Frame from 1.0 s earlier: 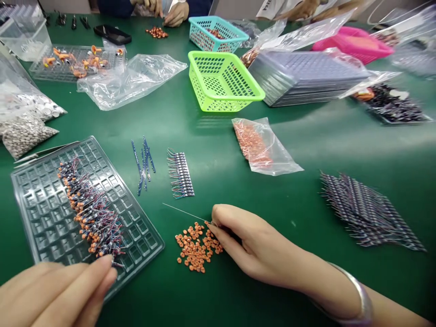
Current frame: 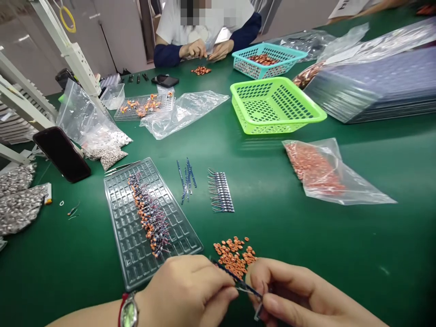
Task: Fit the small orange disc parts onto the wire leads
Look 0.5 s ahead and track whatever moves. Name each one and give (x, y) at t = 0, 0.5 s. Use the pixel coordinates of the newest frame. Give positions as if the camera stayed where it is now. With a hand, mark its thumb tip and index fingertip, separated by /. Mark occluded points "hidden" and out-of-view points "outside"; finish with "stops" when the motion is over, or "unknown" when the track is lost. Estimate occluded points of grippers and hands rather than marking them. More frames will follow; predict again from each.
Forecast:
thin blue circuit board rail: (237, 280) (256, 214)
small wired component with orange disc: (241, 290) (144, 210)
left hand: (228, 284)/(233, 289) (139, 209)/(140, 213)

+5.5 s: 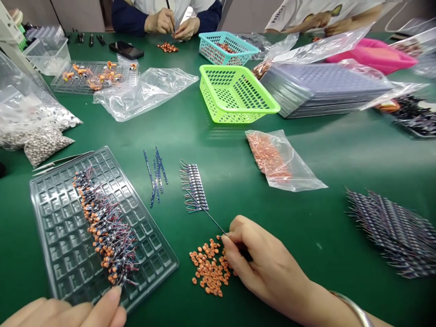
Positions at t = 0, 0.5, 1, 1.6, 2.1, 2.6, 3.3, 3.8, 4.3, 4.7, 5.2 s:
thin blue circuit board rail: (208, 213) (204, 216) (210, 243) (237, 274) (261, 300) (212, 311) (149, 154) stops
circuit strip with wire leads: (194, 186) (194, 186) (194, 186) (194, 186) (194, 186) (194, 186) (194, 186) (194, 186) (194, 186) (194, 186) (185, 187)
small wired component with orange disc: hidden hidden (239, 289) (260, 323) (253, 326) outside (82, 232) (80, 224) (75, 220) hidden hidden
right hand: (228, 236)/(233, 255) (225, 237)/(232, 255) (253, 274)/(259, 297) outside outside unknown

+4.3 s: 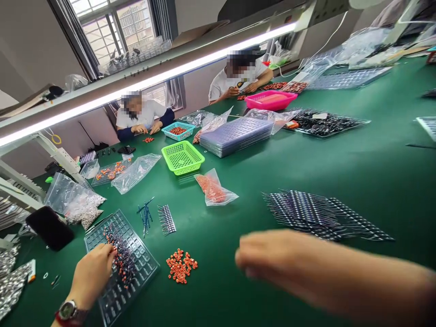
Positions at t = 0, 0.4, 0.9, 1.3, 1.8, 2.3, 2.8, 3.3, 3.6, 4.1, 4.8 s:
circuit strip with wire leads: (167, 219) (167, 219) (168, 224) (177, 229) (184, 236) (190, 235) (200, 237) (199, 243) (198, 265) (212, 290) (219, 283)
left hand: (111, 250)/(111, 259) (150, 228)/(150, 228) (167, 221)/(163, 218) (162, 229)/(158, 227) (174, 232)/(170, 229) (177, 227)/(173, 225) (182, 226)/(182, 226) (182, 228)/(181, 231) (188, 242)/(185, 240) (181, 291)/(186, 283) (208, 306)/(190, 259)

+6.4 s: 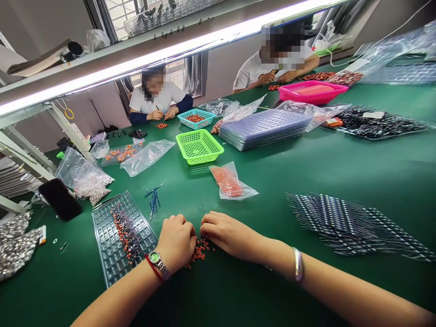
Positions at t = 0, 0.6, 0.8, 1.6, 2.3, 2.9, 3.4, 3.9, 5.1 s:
left hand: (194, 237)/(193, 237) (187, 235)/(189, 236) (185, 235)/(185, 237) (191, 237)/(187, 239) (189, 236)/(189, 238) (196, 247)/(199, 249) (196, 248)/(196, 248) (196, 246)/(194, 252) (187, 246)/(190, 248)
right hand: (206, 233)/(204, 241) (206, 235)/(206, 244) (207, 235)/(207, 245) (217, 233)/(209, 242) (210, 235)/(208, 241) (210, 242)/(210, 252) (211, 242)/(209, 249) (214, 243)/(211, 251) (212, 247)/(205, 253)

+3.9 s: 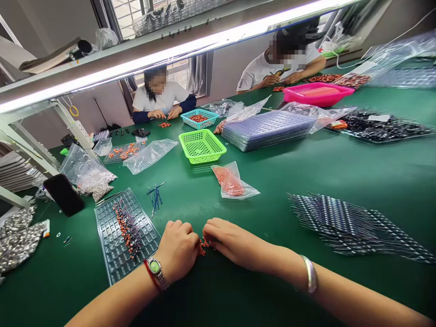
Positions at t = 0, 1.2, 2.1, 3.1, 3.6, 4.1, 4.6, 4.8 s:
left hand: (197, 242)/(195, 248) (188, 241)/(191, 243) (193, 256)/(190, 253) (182, 239)/(184, 240) (179, 236)/(179, 236) (184, 240)/(186, 242) (184, 248)/(186, 249) (186, 249)/(190, 249)
right hand: (215, 240)/(211, 247) (213, 244)/(206, 249) (199, 244)/(194, 247) (214, 233)/(208, 237) (192, 235)/(187, 240) (194, 242)/(192, 246) (202, 231)/(195, 232) (221, 222)/(220, 225)

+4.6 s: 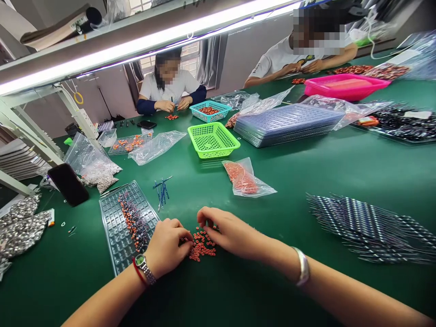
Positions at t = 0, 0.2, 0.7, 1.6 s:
right hand: (211, 228)/(204, 228) (233, 219)/(232, 222) (238, 232)/(235, 238) (202, 241)/(197, 244)

